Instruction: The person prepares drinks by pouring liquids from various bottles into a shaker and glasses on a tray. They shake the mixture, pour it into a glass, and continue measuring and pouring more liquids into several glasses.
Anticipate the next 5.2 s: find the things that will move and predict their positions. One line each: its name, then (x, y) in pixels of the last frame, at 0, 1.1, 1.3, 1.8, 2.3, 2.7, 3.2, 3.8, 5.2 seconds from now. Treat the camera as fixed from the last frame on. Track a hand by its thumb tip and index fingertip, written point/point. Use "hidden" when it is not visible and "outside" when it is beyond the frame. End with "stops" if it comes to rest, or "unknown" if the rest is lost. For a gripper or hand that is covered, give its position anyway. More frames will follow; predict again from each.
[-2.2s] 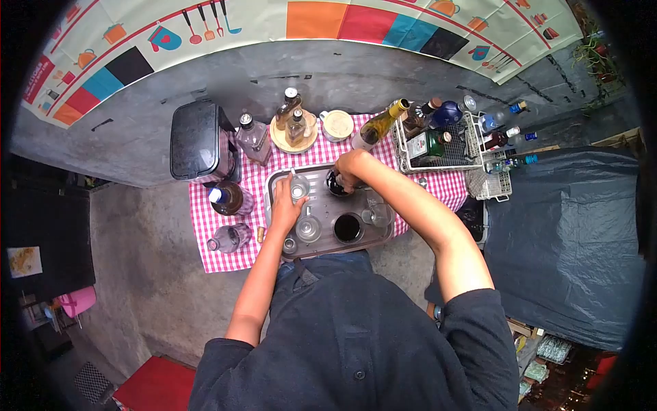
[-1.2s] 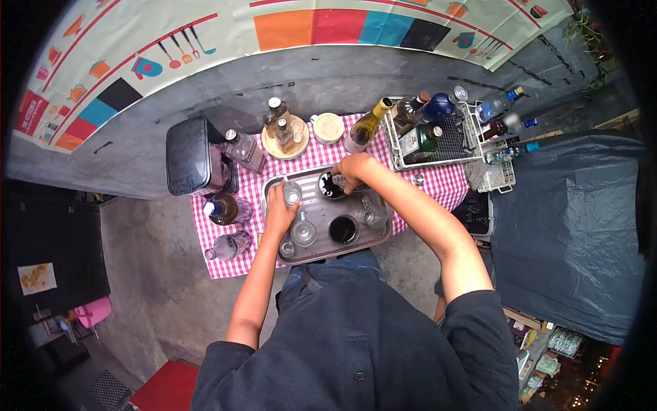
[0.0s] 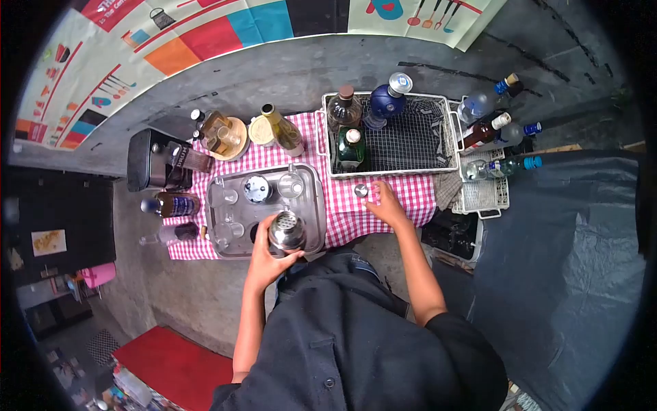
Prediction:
steel cocktail shaker cup: (285, 238) (315, 242) (299, 253) (286, 261) (234, 234) (212, 242) (203, 251) (245, 241) (205, 218)
steel shaker strainer lid: (286, 226) (329, 230) (315, 241) (288, 252) (234, 223) (205, 241) (176, 250) (354, 195) (351, 198)
small steel shaker cap: (360, 190) (340, 222) (327, 233) (289, 244) (238, 210) (207, 238) (174, 241) (361, 188) (353, 197)
left hand: (304, 254)/(278, 216) (324, 259)/(319, 211) (311, 270)/(308, 222) (294, 286)/(294, 229) (248, 250)/(223, 204) (222, 261)/(202, 212) (212, 282)/(211, 225) (263, 264)/(245, 225) (215, 226)/(197, 209)
right hand: (364, 202)/(373, 181) (354, 229)/(336, 206) (339, 238)/(318, 218) (282, 244)/(291, 230) (237, 209)/(244, 191) (190, 249)/(196, 220) (180, 257)/(177, 234) (354, 195)/(363, 185) (277, 246)/(285, 217)

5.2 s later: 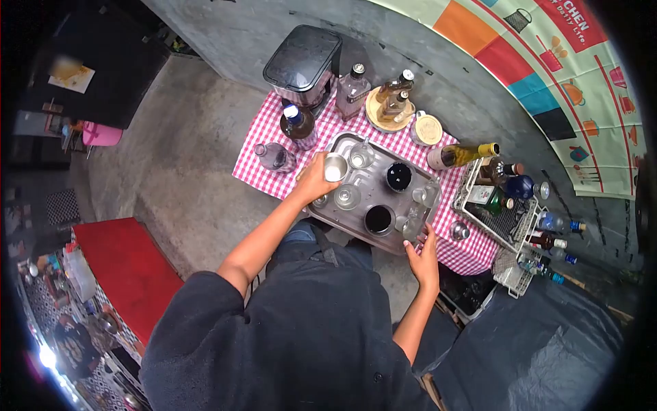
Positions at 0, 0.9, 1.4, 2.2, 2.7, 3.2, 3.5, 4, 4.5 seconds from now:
left hand: (338, 182)/(327, 153) (290, 197)/(289, 187) (261, 173)/(263, 163) (265, 175)/(271, 141) (272, 177)/(279, 140) (273, 177)/(277, 142) (274, 178)/(277, 141) (274, 178)/(278, 141) (268, 178)/(268, 157)
right hand: (407, 243)/(427, 223) (351, 235)/(355, 220) (307, 186)/(305, 179) (307, 181)/(310, 178) (307, 179)/(311, 175) (308, 179)/(312, 179) (307, 179)/(309, 180) (307, 180)/(310, 180) (278, 205)/(309, 193)

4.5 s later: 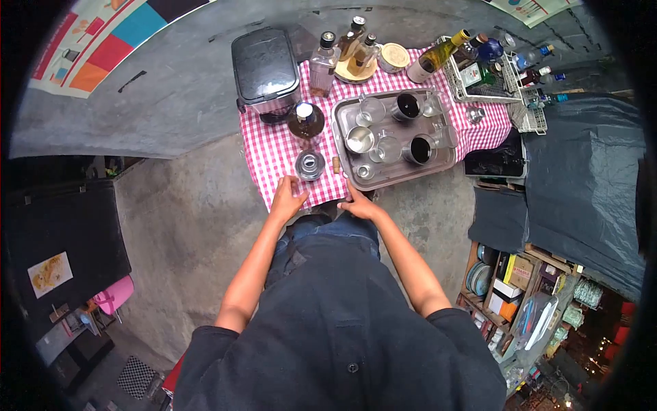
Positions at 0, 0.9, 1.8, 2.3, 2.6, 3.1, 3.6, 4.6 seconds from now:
clear bottle with pink label: (310, 165) (310, 165) (310, 165) (310, 165) (310, 165) (310, 165) (310, 166) (318, 184)
small pink and white bottle cap: hidden hidden (344, 173) (344, 173) (342, 167) (341, 166) (340, 165) (383, 146)
left hand: (308, 191)/(292, 175) (325, 208)/(325, 185) (337, 185)/(338, 166) (331, 187)/(329, 169) (325, 195)/(325, 183) (292, 193)/(289, 177) (322, 187)/(298, 150) (319, 213)/(306, 169)
right hand: (335, 206)/(347, 177) (340, 195)/(346, 178) (341, 194)/(345, 176) (335, 197)/(337, 179) (341, 183)/(339, 165) (333, 172)/(330, 166) (340, 173)/(342, 159) (373, 172)/(362, 136)

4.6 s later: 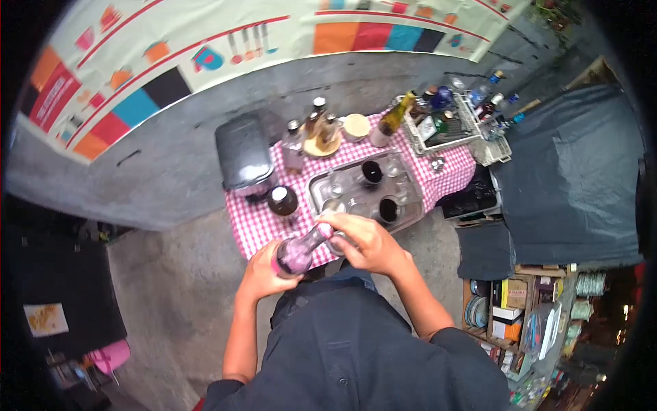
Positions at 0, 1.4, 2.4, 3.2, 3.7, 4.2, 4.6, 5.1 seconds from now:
clear bottle with pink label: (296, 255) (426, 213) (353, 238) (319, 258) (340, 241) (365, 222) (386, 205) (474, 132)
small pink and white bottle cap: (325, 228) (506, 169) (409, 199) (371, 225) (372, 234) (393, 230) (436, 183) (529, 129)
left hand: (300, 279)/(285, 243) (432, 238)/(413, 206) (356, 265)/(342, 226) (326, 288)/(323, 240) (307, 293)/(324, 249) (328, 283)/(338, 245) (383, 239)/(380, 190) (466, 157)/(457, 111)
right hand: (335, 242)/(320, 216) (488, 196)/(473, 167) (390, 220)/(390, 198) (371, 241)/(328, 231) (329, 266)/(320, 271) (351, 253)/(342, 259) (423, 221)/(401, 162) (509, 120)/(506, 115)

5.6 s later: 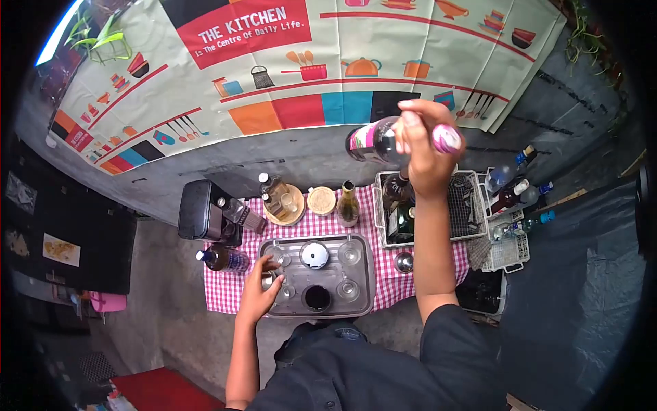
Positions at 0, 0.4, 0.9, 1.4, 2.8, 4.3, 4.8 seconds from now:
clear bottle with pink label: (384, 142) (354, 166) (351, 184) (358, 188) stops
small pink and white bottle cap: (446, 139) (368, 136) (356, 163) stops
yellow-green wine bottle: (348, 206) (348, 206) (348, 206) (348, 206) (327, 252) (196, 297) (217, 290)
wine cork: hidden (251, 286) (251, 286) (251, 286) hidden (245, 284) (225, 301)
left hand: (283, 279)/(271, 256) (283, 286)/(276, 269) (279, 290)/(270, 274) (284, 281)/(275, 267) (216, 293)/(217, 282) (193, 307)/(190, 291) (216, 300)/(209, 281)
right hand: (406, 112)/(402, 104) (348, 134)/(345, 132) (341, 163)/(341, 163) (358, 178)/(361, 153) (360, 279)/(367, 287) (251, 291)/(251, 285) (227, 304)/(231, 297)

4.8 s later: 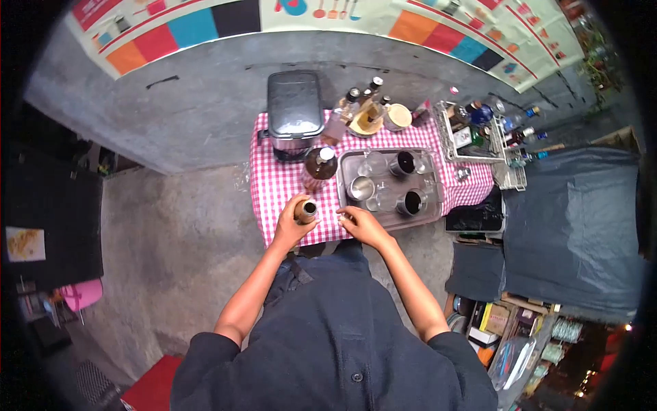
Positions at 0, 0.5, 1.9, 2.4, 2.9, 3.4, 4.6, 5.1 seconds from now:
yellow-green wine bottle: (304, 213) (307, 215) (316, 213) (314, 212) (312, 211) hidden (313, 226) (431, 229)
wine cork: (342, 216) (345, 217) (349, 213) hidden hidden hidden (334, 229) (485, 225)
left hand: (319, 221)/(308, 198) (324, 222)/(319, 198) (354, 224)/(351, 210) (356, 217)/(353, 196) (347, 214)/(346, 195) (337, 209)/(337, 198) (334, 218)/(326, 230) (460, 223)/(454, 223)
right hand: (340, 222)/(339, 213) (346, 217)/(344, 216) (357, 219)/(358, 211) (363, 211)/(358, 199) (353, 208)/(349, 195) (326, 208)/(328, 196) (328, 243)/(321, 210) (407, 234)/(408, 208)

